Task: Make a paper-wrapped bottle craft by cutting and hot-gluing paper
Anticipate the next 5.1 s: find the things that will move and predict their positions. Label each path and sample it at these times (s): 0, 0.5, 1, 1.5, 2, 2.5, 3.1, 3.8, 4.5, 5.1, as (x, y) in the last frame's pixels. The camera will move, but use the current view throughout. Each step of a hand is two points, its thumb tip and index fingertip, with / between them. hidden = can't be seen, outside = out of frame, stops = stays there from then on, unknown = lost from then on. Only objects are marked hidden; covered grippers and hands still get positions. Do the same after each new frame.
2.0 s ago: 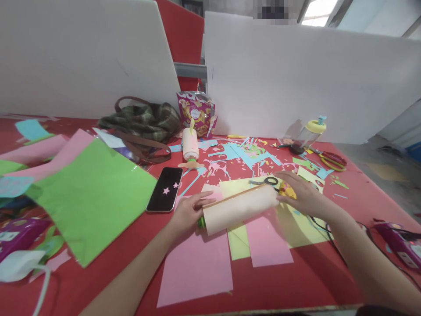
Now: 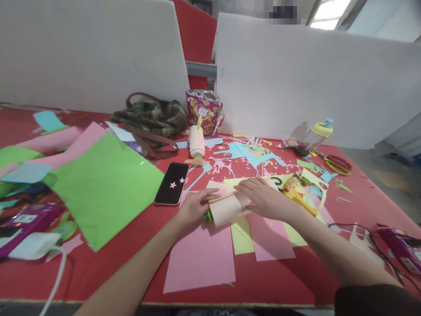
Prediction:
large paper-wrapped bottle with green cap: (238, 205) (243, 202) (241, 200) (242, 201) (241, 201) (239, 202) (241, 199) (240, 198) (244, 196) (244, 197)
left hand: (214, 204)/(220, 192) (213, 204)/(218, 191) (213, 202)/(219, 191) (211, 203)/(219, 190) (212, 205)/(217, 187) (202, 207)/(216, 201) (185, 178)/(174, 164) (191, 177)/(182, 161) (251, 210)/(238, 198) (230, 204)/(236, 201)
right hand: (248, 203)/(237, 194) (238, 206)/(230, 206) (230, 206)/(221, 203) (231, 207)/(218, 205) (234, 208)/(227, 200) (245, 206)/(239, 191) (261, 203)/(261, 195) (270, 198)/(268, 188) (251, 202)/(246, 190) (248, 204)/(247, 197)

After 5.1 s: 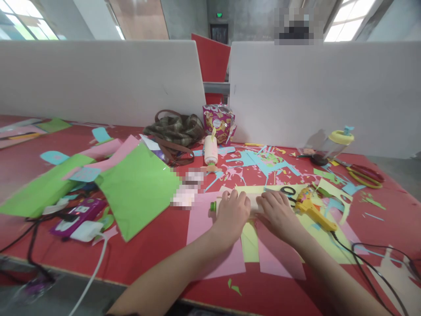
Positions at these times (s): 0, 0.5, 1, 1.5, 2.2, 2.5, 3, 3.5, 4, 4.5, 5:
large paper-wrapped bottle with green cap: (253, 204) (253, 204) (249, 199) (250, 205) (250, 207) (249, 209) (252, 211) (251, 207) (248, 205) (244, 185) (241, 177)
left hand: (240, 210)/(246, 207) (237, 213)/(238, 204) (225, 209)/(224, 193) (223, 214)/(225, 197) (222, 214)/(222, 201) (220, 215)/(219, 207) (216, 224)/(213, 208) (215, 222)/(214, 208) (215, 221)/(216, 209) (218, 201)/(217, 190) (216, 193)/(212, 183)
right hand: (258, 212)/(257, 204) (269, 208)/(270, 195) (276, 205)/(275, 197) (285, 205)/(279, 204) (283, 205)/(279, 205) (285, 210)/(281, 209) (291, 214)/(294, 214) (283, 212)/(286, 202) (280, 200)/(282, 192) (268, 181)/(271, 174) (298, 186)/(301, 190)

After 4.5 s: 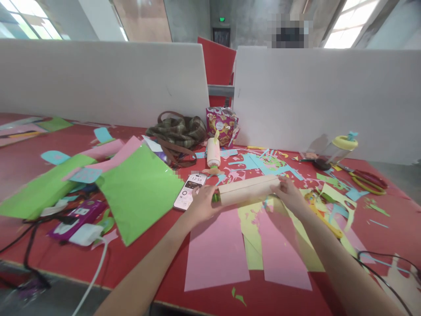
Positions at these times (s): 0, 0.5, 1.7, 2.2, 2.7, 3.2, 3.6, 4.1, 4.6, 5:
large paper-wrapped bottle with green cap: (249, 190) (245, 181) (251, 181) (255, 187) (252, 195) (252, 169) (250, 169) stops
yellow hot glue gun: (321, 214) (321, 214) (315, 208) (314, 196) (319, 201) stops
small pink paper sheet with cut edge: (284, 250) (284, 250) (284, 250) (284, 250) (284, 250) (284, 250) (284, 250) (286, 234) (296, 232) (297, 235)
left hand: (221, 205)/(220, 193) (220, 197)/(215, 187) (234, 192)/(236, 189) (244, 198)/(242, 190) (247, 192)/(244, 190) (249, 173)/(250, 173) (243, 181)/(245, 176) (248, 239)/(249, 214) (243, 236)/(245, 214) (252, 246)/(253, 221)
right hand: (273, 185)/(275, 178) (304, 192)/(306, 196) (323, 221)/(319, 219) (323, 204)/(315, 201) (260, 213)/(255, 199) (256, 182)/(258, 170) (261, 185)/(261, 174) (266, 274)/(256, 237) (249, 220)/(242, 213) (228, 197)/(225, 192)

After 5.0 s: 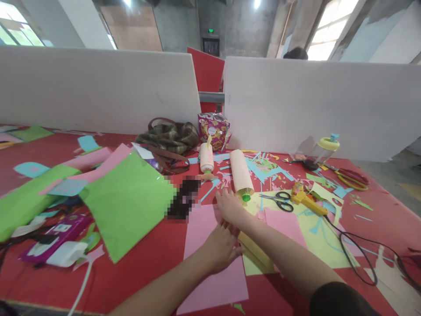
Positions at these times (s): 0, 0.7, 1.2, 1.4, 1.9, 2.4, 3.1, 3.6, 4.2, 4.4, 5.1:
beige paper sheet: hidden hidden hidden hidden (230, 184) (255, 194) (251, 247) (250, 236) (245, 236) (244, 237) (243, 233)
left hand: (248, 251)/(248, 225) (242, 252)/(246, 231) (247, 252)/(248, 227) (247, 251)/(246, 228) (243, 245)/(249, 222) (233, 224)/(234, 206) (236, 224)/(234, 229) (238, 226)/(240, 224) (235, 224)/(234, 214) (235, 224)/(232, 213) (232, 221)/(230, 209)

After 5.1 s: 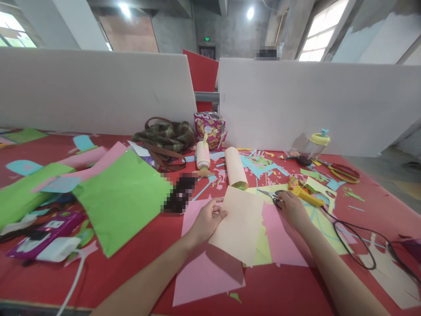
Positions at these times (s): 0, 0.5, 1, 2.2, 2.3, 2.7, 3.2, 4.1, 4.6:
black-handled scissors: (276, 197) (283, 198) (272, 203) (266, 207) (264, 208) (267, 206) (266, 205) (268, 203) (270, 202)
beige paper sheet: (239, 223) (237, 222) (243, 230) (221, 169) (229, 166) (245, 167) (242, 171) (245, 178) (247, 183)
left hand: (227, 211)/(225, 202) (228, 212)/(227, 202) (232, 218)/(233, 210) (214, 187)/(215, 195) (221, 184)/(221, 193) (233, 179)/(232, 186) (229, 181)/(228, 186) (232, 188)/(229, 195) (237, 198)/(242, 198)
right hand: (282, 203)/(278, 203) (276, 197)/(286, 199) (265, 208)/(274, 204) (267, 213)/(268, 210) (266, 216)/(266, 211) (269, 214)/(266, 207) (270, 210)/(264, 207) (272, 207)/(266, 205) (274, 205)/(267, 204)

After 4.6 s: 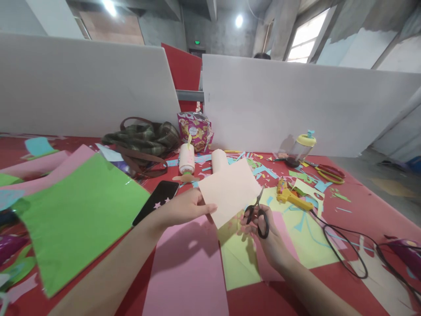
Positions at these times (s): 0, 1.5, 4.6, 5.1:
beige paper sheet: (230, 191) (224, 190) (221, 194) (217, 190)
left hand: (218, 209)/(225, 209) (218, 193)/(218, 181) (210, 196)/(209, 188) (206, 194)/(210, 191)
right hand: (261, 214)/(254, 213) (253, 217)/(255, 218) (258, 218)/(253, 221) (255, 221)/(255, 222)

